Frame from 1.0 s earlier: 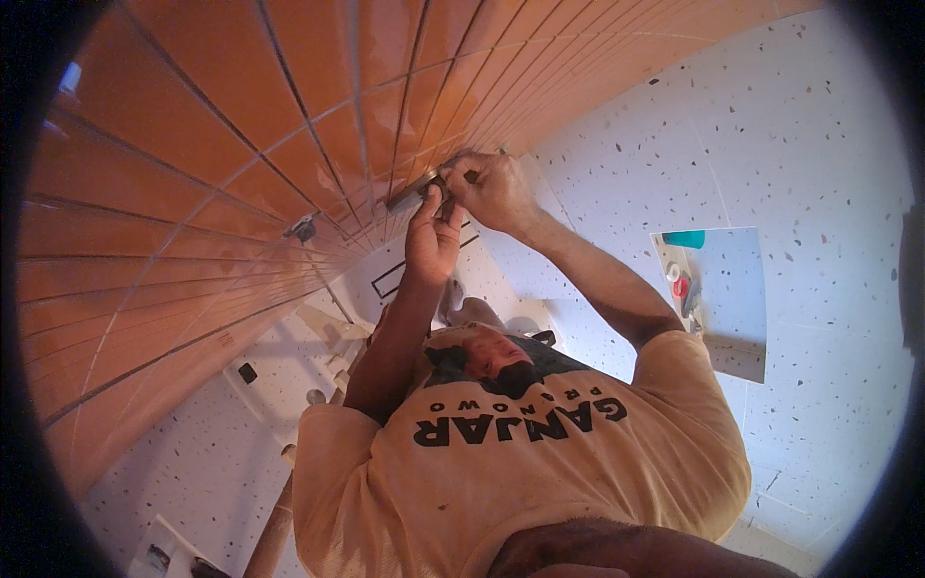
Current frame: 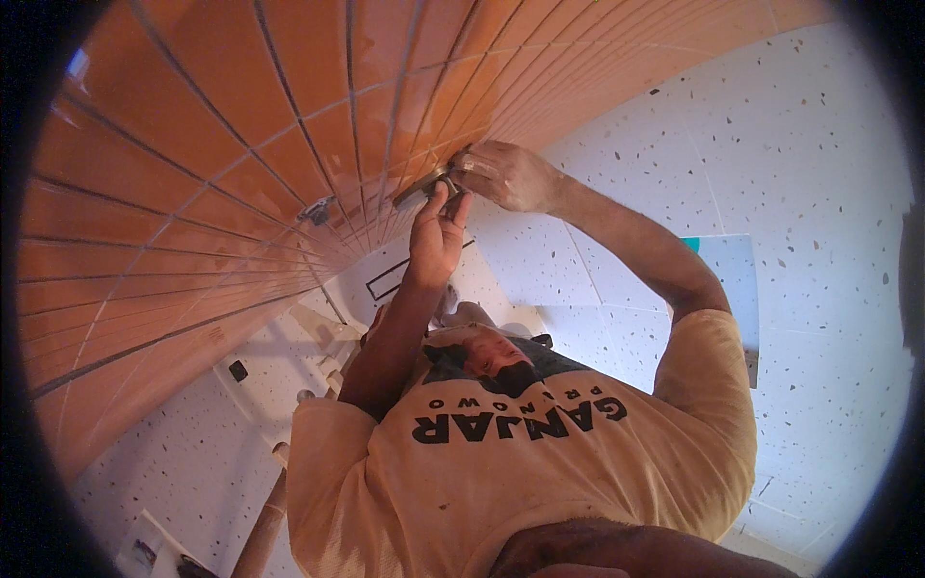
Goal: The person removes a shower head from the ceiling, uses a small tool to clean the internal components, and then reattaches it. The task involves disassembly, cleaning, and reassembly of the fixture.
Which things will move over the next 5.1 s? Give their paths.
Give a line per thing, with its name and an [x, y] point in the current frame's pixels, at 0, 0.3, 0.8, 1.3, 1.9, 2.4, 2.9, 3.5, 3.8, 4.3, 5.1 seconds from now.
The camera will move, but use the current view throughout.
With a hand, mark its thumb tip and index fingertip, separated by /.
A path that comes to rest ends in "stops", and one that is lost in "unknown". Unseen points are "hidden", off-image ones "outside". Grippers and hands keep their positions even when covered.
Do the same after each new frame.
small hex key: hidden hidden hidden hidden hidden [471, 186] [469, 187] [469, 183] [469, 181] [469, 178] [499, 184]
right hand: [475, 189]/[462, 175] [469, 185]/[462, 177] [467, 187]/[458, 181] [466, 186]/[459, 176] [460, 169]/[462, 181] [481, 184]/[457, 164] [484, 182]/[470, 172] [465, 178]/[465, 176] [468, 180]/[469, 173] [475, 171]/[477, 166] [516, 184]/[519, 183]

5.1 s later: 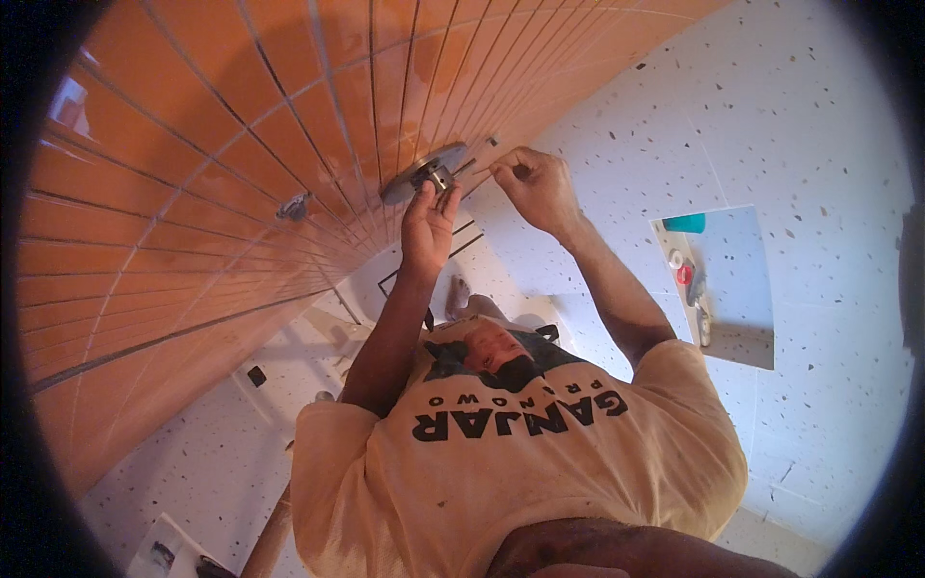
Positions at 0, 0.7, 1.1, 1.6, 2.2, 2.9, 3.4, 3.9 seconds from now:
round metal shower knob: [432, 179] [451, 203] [476, 213] [485, 226] [475, 216] [471, 212] [432, 184] [429, 182]
small hex key: [483, 171] [518, 206] [526, 214] [521, 227] [518, 229] [511, 227] stops
left hand: [426, 186]/[433, 176] [462, 224]/[447, 190] [471, 233]/[461, 192] [477, 241]/[476, 206] [481, 243]/[463, 200] [482, 236]/[464, 202] [428, 197]/[431, 188] [422, 192]/[426, 182]
right hand: [499, 169]/[503, 168] [538, 207]/[532, 210] [546, 217]/[540, 217] [540, 231]/[533, 230] [537, 233]/[531, 229] [529, 235]/[526, 228] stops

